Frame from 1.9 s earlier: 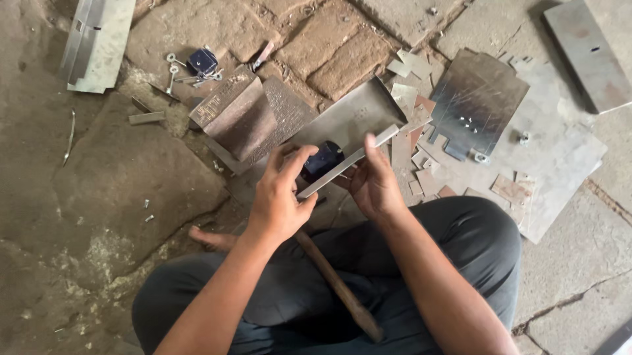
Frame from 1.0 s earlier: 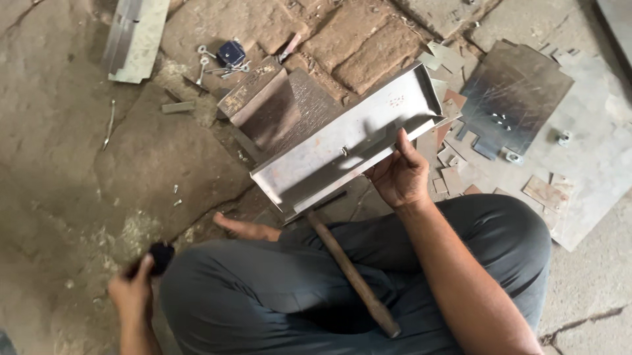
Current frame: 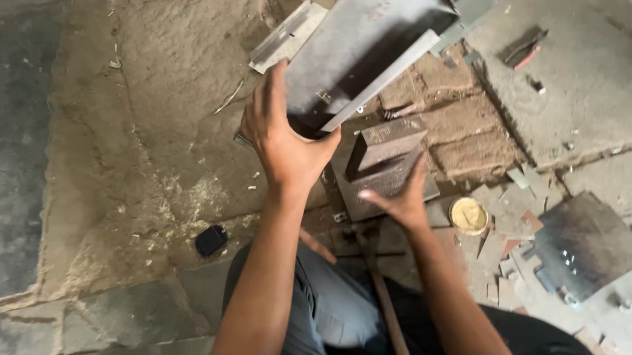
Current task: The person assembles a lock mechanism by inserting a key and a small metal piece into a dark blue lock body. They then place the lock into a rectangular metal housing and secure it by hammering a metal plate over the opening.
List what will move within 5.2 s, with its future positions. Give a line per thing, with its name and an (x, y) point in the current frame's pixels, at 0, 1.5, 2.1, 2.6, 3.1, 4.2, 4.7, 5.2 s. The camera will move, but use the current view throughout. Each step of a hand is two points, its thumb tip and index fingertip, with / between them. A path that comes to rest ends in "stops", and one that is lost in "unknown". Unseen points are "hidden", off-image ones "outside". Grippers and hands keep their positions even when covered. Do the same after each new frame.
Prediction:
rectangular sheet-metal housing: (351, 59) (400, 148) (409, 176) stops
wooden-handled hammer: (380, 286) (380, 286) (380, 286) (380, 286) (395, 316) outside outside (519, 280)
thin metal punch: (381, 257) (381, 257) (381, 257) (393, 254) (360, 189) (435, 160) (439, 162) (440, 167)
left hand: (338, 126)/(284, 68) (384, 185)/(376, 132) (403, 211)/(384, 160) (396, 197)/(403, 178) (388, 141)/(386, 142) (439, 171)/(433, 168) (441, 172)/(435, 168) (441, 176)/(435, 169)
right hand: (365, 192)/(432, 147) (394, 277)/(417, 245) (390, 272)/(397, 252) (411, 260)/(413, 253) (385, 274)/(404, 247) outside outside (524, 325)/(508, 330)

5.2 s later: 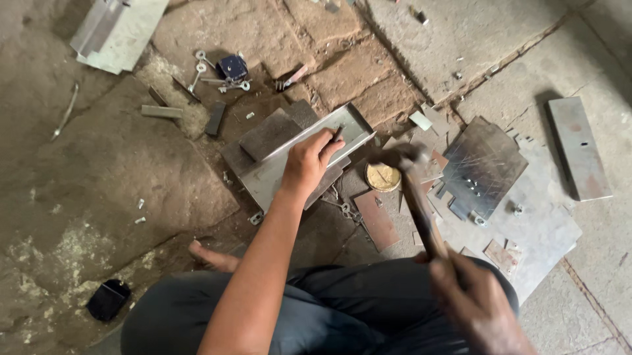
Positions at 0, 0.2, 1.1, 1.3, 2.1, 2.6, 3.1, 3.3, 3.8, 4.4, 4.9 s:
rectangular sheet-metal housing: (306, 158) (306, 158) (306, 158) (306, 158) (306, 158) (320, 140) (333, 133) (333, 137) stops
wooden-handled hammer: (430, 232) (414, 196) (434, 192) (467, 197) (374, 295) (370, 286) (370, 286) (370, 286) (370, 286) (370, 286) (383, 282)
thin metal punch: (337, 135) (335, 136) (340, 141) (340, 140) (308, 114) (313, 121) (336, 130) stops
left hand: (342, 143)/(335, 136) (341, 142)/(334, 135) (343, 144)/(337, 138) (343, 145)/(336, 139) (323, 124)/(321, 121) (322, 128)/(317, 126) (341, 139)/(335, 137) stops
right hand: (442, 269)/(431, 273) (426, 225)/(422, 245) (442, 206)/(437, 231) (474, 225)/(454, 247) (374, 278)/(381, 267) (354, 138)/(358, 135) (369, 132)/(372, 130) (368, 133)/(373, 132) (368, 132)/(371, 131) (369, 135)/(373, 133) (377, 296)/(379, 244)

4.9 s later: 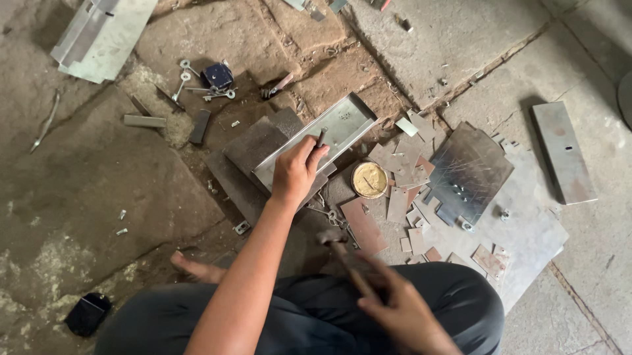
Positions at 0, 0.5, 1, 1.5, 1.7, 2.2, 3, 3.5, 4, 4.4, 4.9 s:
rectangular sheet-metal housing: (316, 143) (316, 143) (316, 143) (316, 143) (316, 143) (316, 143) (316, 143) (316, 143) (305, 143) (375, 156) (303, 153)
wooden-handled hammer: (367, 291) (397, 208) (406, 205) (398, 188) (423, 199) (393, 238) (363, 274) (499, 326) hidden hidden hidden
thin metal punch: (320, 140) (325, 143) (323, 141) (321, 144) (320, 145) (318, 148) (312, 152) (307, 144) (317, 163) (321, 197) (240, 178)
left hand: (327, 147)/(318, 147) (329, 148)/(320, 146) (327, 148)/(318, 148) (326, 149)/(316, 149) (325, 151)/(318, 149) (325, 151)/(318, 151) (319, 155)/(316, 153) (316, 148)/(313, 146) (324, 177)/(302, 166) (343, 207)/(320, 224) (249, 194)/(256, 191)
right hand: (362, 305)/(364, 252) (409, 237)/(402, 253) (415, 206)/(408, 226) (412, 205)/(412, 237) (439, 226)/(419, 254) (404, 255)/(392, 279) (363, 292)/(365, 286) (488, 347)/(490, 340) (475, 310)/(487, 311) (395, 250)/(396, 187) (298, 229)/(347, 159)

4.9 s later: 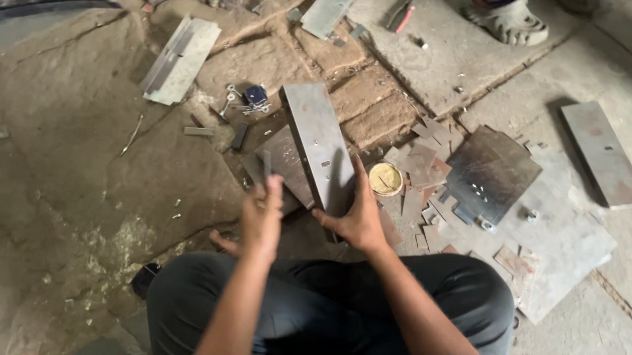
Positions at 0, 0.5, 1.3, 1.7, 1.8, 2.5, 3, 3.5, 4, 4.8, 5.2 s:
thin metal punch: (267, 173) (162, 185) (190, 196) (197, 228) (193, 224) (194, 219) (203, 204) (196, 191) (198, 170) (193, 230) (141, 304)
square steel bar block: outside outside outside outside outside outside (242, 0) (248, 8) (263, 56) (334, 265) (317, 252)
left hand: (273, 184)/(281, 185) (169, 187)/(168, 190) (189, 202)/(181, 202) (198, 229)/(187, 232) (194, 228)/(185, 231) (208, 220)/(189, 225) (207, 205)/(192, 209) (202, 193)/(185, 193) (204, 174)/(190, 176) (186, 236)/(176, 225) (168, 314)/(148, 303)
right hand: (313, 215)/(358, 156) (315, 204)/(346, 151) (233, 42)/(244, 7) (229, 38)/(237, 0) (233, 43)/(239, 8) (251, 32)/outside (239, 8)/(252, 7) (246, 25)/(276, 14) (263, 52)/(283, 22) (345, 286)/(347, 222) (318, 269)/(326, 240)

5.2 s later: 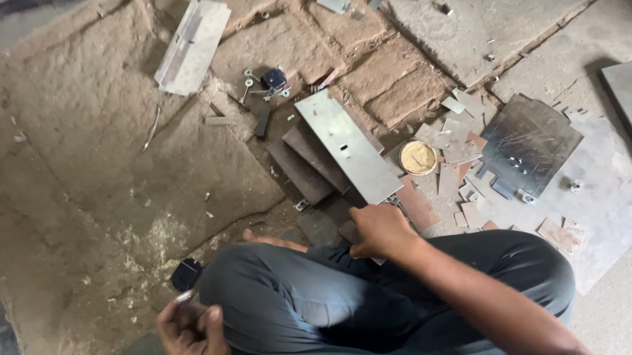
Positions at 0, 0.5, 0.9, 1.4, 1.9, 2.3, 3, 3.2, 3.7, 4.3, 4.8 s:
rectangular sheet-metal housing: (348, 147) (348, 147) (342, 145) (345, 134) (271, 122) (233, 114) (238, 100) (248, 108) (331, 177) stops
thin metal punch: (185, 299) (281, 124) (287, 137) (286, 153) (267, 171) (245, 172) (242, 159) (251, 163) (334, 223) (326, 232) (327, 230)
square steel bar block: (357, 237) (351, 227) (353, 229) (353, 229) (353, 229) (352, 225) (341, 131) (331, 130) stops
left hand: (213, 307)/(191, 298) (289, 130)/(293, 145) (293, 144)/(290, 146) (298, 143)/(298, 157) (231, 139)/(257, 131) (179, 152)/(208, 131) (180, 142)/(217, 129) (193, 138)/(230, 125) (301, 182)/(317, 192) (316, 191)/(324, 208) (324, 192)/(332, 203)
right hand: (356, 253)/(361, 223) (331, 236)/(345, 215) (354, 190)/(377, 146) (365, 190)/(401, 123) (370, 165)/(419, 105) (339, 238)/(342, 209) (323, 143)/(345, 115) (338, 163)/(366, 111) (429, 187)/(417, 179) (396, 169)/(393, 166) (386, 154)/(385, 149)

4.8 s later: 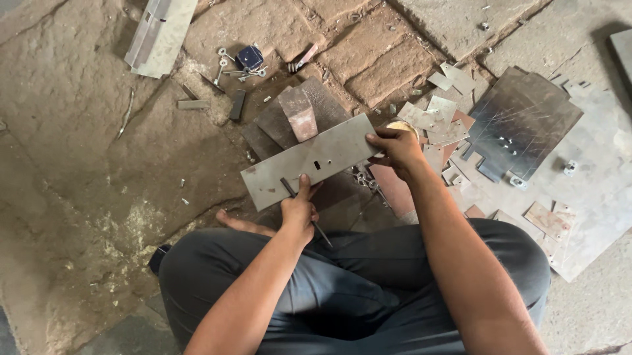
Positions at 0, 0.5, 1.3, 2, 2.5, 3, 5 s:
rectangular sheet-metal housing: (311, 162) (308, 162) (307, 152) (306, 149) (315, 145) (317, 148) hidden
thin metal punch: (308, 214) (304, 216) (302, 211) (368, 195) (344, 127) (315, 122) hidden
left hand: (304, 175)/(314, 187) (300, 175)/(311, 186) (300, 166)/(311, 184) (368, 184)/(369, 209) (320, 186)/(284, 128) (319, 179)/(300, 129) unknown
right hand: (369, 135)/(369, 129) (364, 134)/(365, 130) (363, 122)/(365, 117) (361, 204)/(351, 192) (337, 132)/(345, 110) (310, 129)/(315, 114) (306, 152)/(301, 129)

